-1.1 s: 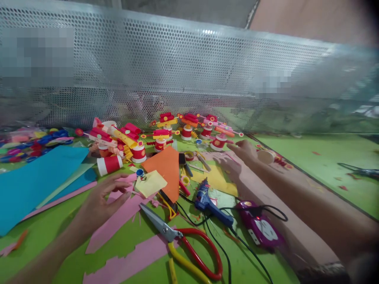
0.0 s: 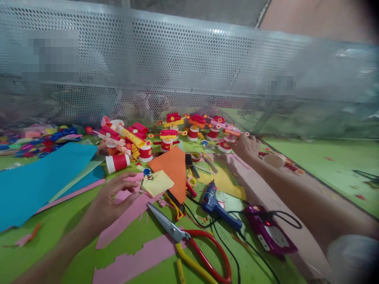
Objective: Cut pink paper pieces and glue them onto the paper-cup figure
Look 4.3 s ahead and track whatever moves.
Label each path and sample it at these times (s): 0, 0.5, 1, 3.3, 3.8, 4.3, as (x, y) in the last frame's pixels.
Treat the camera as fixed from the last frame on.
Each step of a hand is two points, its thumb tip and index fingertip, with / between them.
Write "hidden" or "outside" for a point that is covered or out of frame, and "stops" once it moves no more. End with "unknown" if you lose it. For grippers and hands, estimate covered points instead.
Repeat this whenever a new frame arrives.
long narrow pink paper strip: (85, 189) (85, 189) (85, 189) (123, 178) (121, 173) (125, 167)
left hand: (137, 192)/(137, 188) (112, 172)/(100, 191) (44, 190)/(70, 186) (108, 183)/(118, 173) (107, 175)/(114, 171) (107, 175)/(110, 168)

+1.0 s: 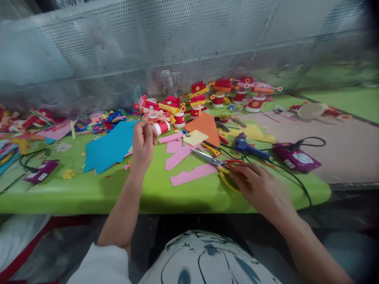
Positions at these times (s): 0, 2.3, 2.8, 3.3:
long narrow pink paper strip: (163, 140) (163, 139) (162, 136) (164, 132)
left hand: (150, 125)/(154, 129) (162, 140)/(166, 134) (161, 134)/(163, 133) (162, 133)/(162, 130)

